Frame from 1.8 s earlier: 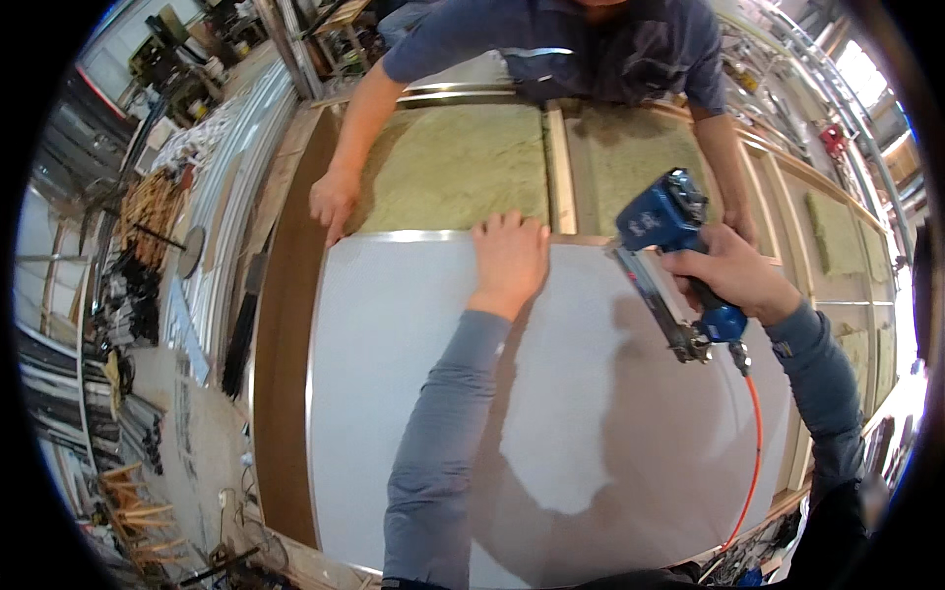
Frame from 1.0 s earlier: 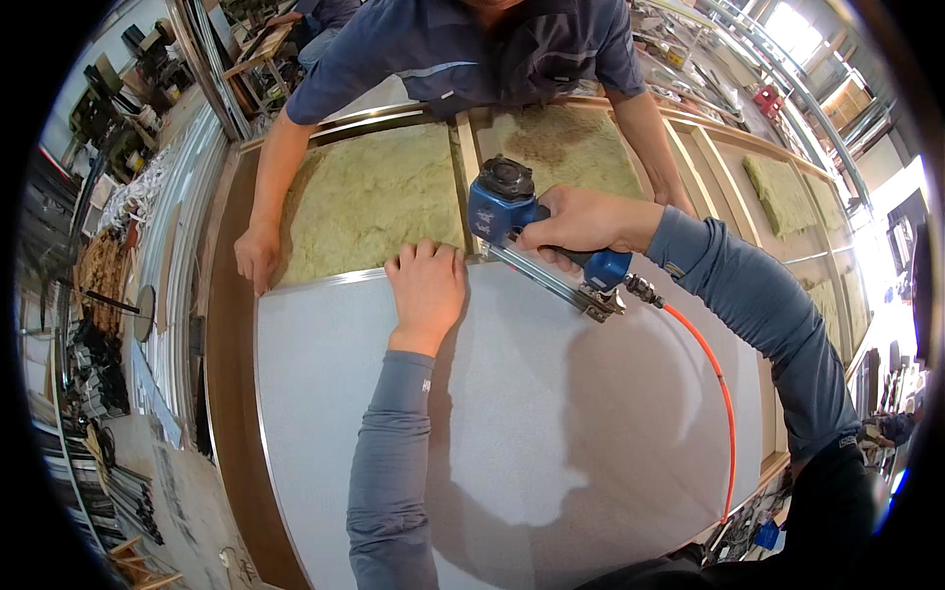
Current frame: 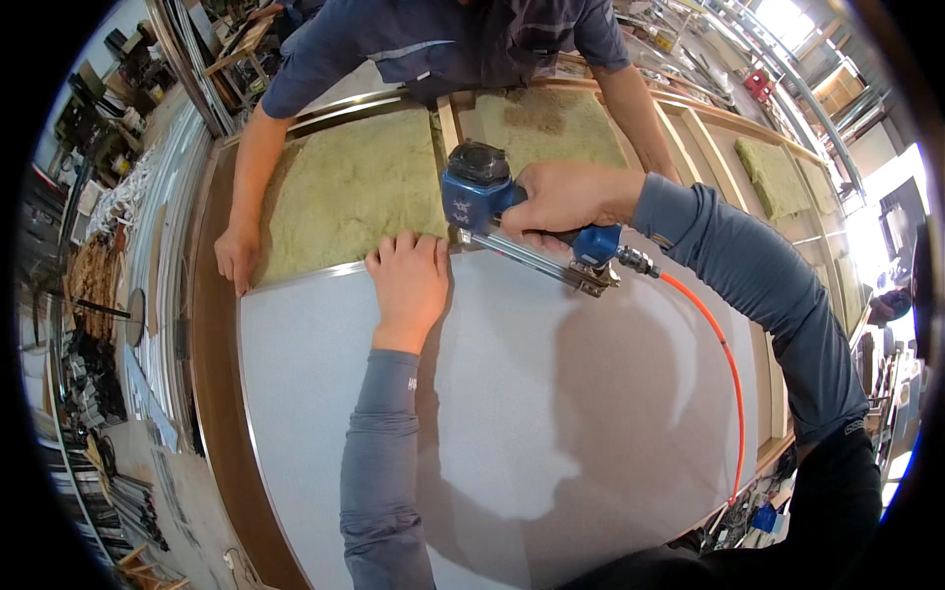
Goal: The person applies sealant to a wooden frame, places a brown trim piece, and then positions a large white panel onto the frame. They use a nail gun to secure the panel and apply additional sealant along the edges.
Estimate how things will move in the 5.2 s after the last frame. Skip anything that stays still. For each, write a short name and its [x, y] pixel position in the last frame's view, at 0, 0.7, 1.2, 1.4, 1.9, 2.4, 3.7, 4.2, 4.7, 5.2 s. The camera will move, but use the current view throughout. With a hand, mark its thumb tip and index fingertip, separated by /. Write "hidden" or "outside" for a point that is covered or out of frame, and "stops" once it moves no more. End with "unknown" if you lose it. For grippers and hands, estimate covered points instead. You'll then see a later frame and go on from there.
blue pneumatic nail gun: [509, 211] [596, 245] [788, 541] [768, 532] [722, 537] [719, 545] [676, 546] hidden hidden hidden
orange air hose: [732, 366] [748, 444] [748, 580] outside outside outside [700, 558] [702, 556] hidden hidden
left hand: [441, 244]/[432, 243] [465, 297]/[430, 259] [639, 524]/[642, 491] [708, 585]/[708, 561] [742, 564]/[741, 571] [737, 574]/[730, 578] [544, 587]/[542, 587] [394, 573]/[385, 568] [391, 582]/[383, 574] unknown
right hand: [513, 232]/[538, 242] [586, 268]/[600, 270] [793, 547]/[785, 538] [772, 529]/[766, 527] [719, 543]/[712, 547] [723, 550]/[716, 548] [707, 563]/[707, 567] [713, 561]/[714, 562] [684, 554]/[691, 540] outside

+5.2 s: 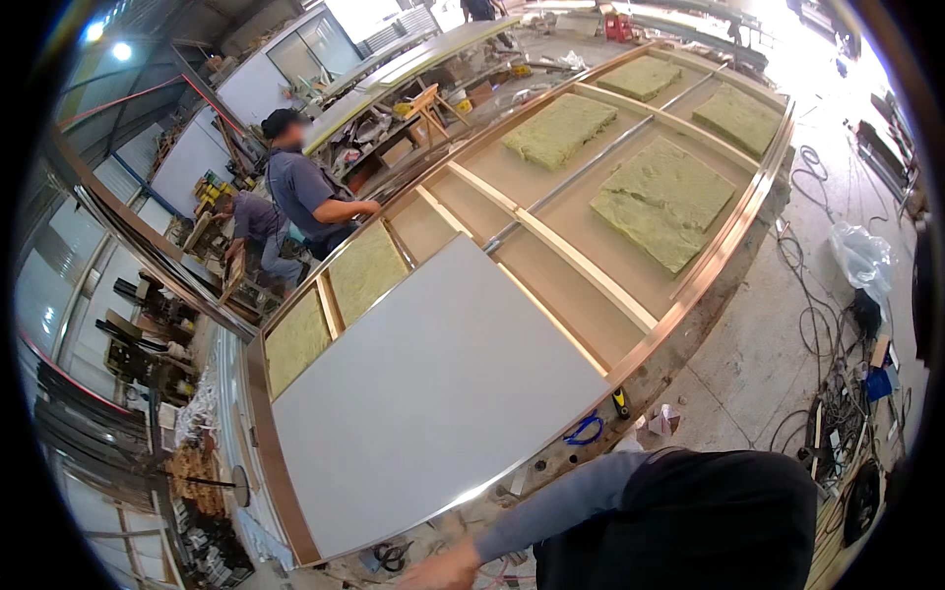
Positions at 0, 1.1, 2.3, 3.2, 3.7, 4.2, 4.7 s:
orange caulking gun with blue sealant tube: hidden [385, 235] [345, 232] [364, 260] [357, 246] [362, 250] [371, 262]
left hand: outside [329, 266]/[340, 260] [317, 278]/[324, 270] [331, 312]/[336, 304] [323, 290]/[332, 282] [328, 298]/[335, 289] [331, 313]/[337, 305]
right hand: outside [389, 240]/[389, 258] [327, 229]/[343, 240] [349, 243]/[361, 257] [338, 238]/[350, 255] [349, 236]/[363, 251] [337, 255]/[351, 264]

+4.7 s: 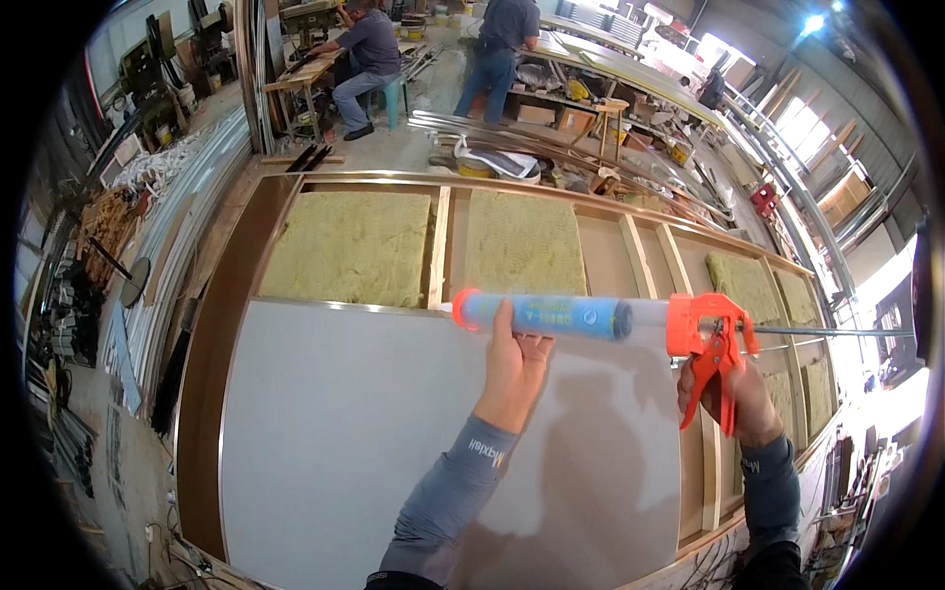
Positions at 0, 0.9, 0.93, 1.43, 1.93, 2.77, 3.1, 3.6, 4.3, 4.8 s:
orange caulking gun with blue sealant tube: [644, 320] [371, 125] [369, 126] [378, 118] [490, 118] [693, 182] [726, 206] [725, 241] [758, 551] outside
left hand: [505, 302]/[521, 298] [398, 332]/[371, 310] [399, 332]/[372, 310] [397, 330]/[371, 310] [388, 332]/[364, 314] [378, 332]/[356, 314] [380, 330]/[359, 316] [454, 446]/[430, 431] outside outside
right hand: [734, 356]/[690, 349] [411, 118]/[407, 138] [409, 118]/[404, 137] [413, 100]/[416, 125] [531, 104]/[528, 129] [723, 179]/[715, 192] [752, 206]/[744, 218] [762, 242]/[735, 237] outside/[760, 564] outside

